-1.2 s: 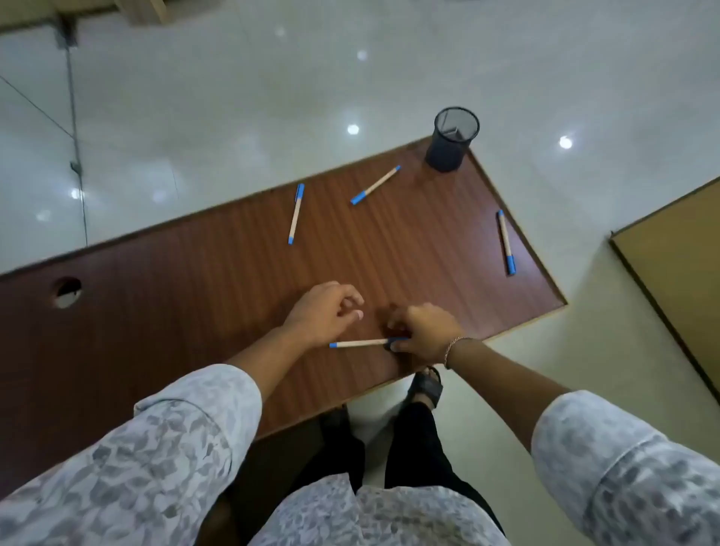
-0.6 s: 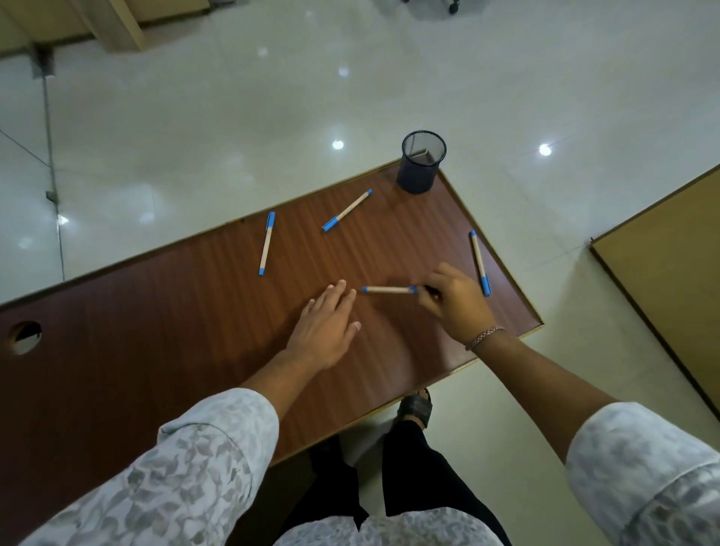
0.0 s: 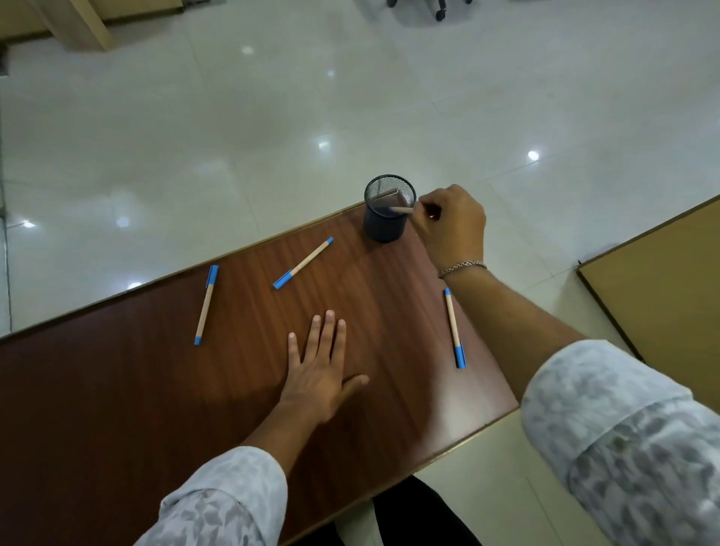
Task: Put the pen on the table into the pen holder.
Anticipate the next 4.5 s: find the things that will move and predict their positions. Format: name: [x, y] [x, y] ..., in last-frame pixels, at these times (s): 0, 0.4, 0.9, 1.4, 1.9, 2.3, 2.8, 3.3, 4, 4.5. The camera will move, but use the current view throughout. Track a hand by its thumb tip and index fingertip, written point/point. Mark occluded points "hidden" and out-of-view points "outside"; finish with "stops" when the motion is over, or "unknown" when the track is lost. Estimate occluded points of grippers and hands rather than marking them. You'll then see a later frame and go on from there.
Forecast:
beige pen with blue cap: [407, 211] [390, 213] [390, 213] [390, 213] hidden hidden hidden hidden hidden hidden
beige pen with blue cap: [453, 328] [453, 328] [451, 326] [446, 222] [392, 209] hidden hidden hidden hidden hidden
beige pen with blue cap: [304, 262] [304, 262] [304, 262] [304, 262] [304, 262] [305, 262] [322, 210] [396, 209] hidden hidden
left hand: [367, 371]/[337, 318] [367, 375]/[340, 321] [368, 376]/[340, 320] [368, 373]/[339, 318] [366, 374]/[339, 318] [351, 381]/[322, 327] [353, 379]/[324, 325] [347, 379]/[319, 321] [209, 394]/[156, 351] [214, 394]/[170, 346]
right hand: [420, 206]/[419, 209] [441, 236]/[437, 242] [451, 358]/[458, 358] [458, 229]/[464, 237] [376, 196]/[382, 200] [290, 282]/[278, 271] [312, 203]/[319, 187] [405, 203]/[411, 199] [198, 314]/[210, 307] [205, 316]/[220, 297]

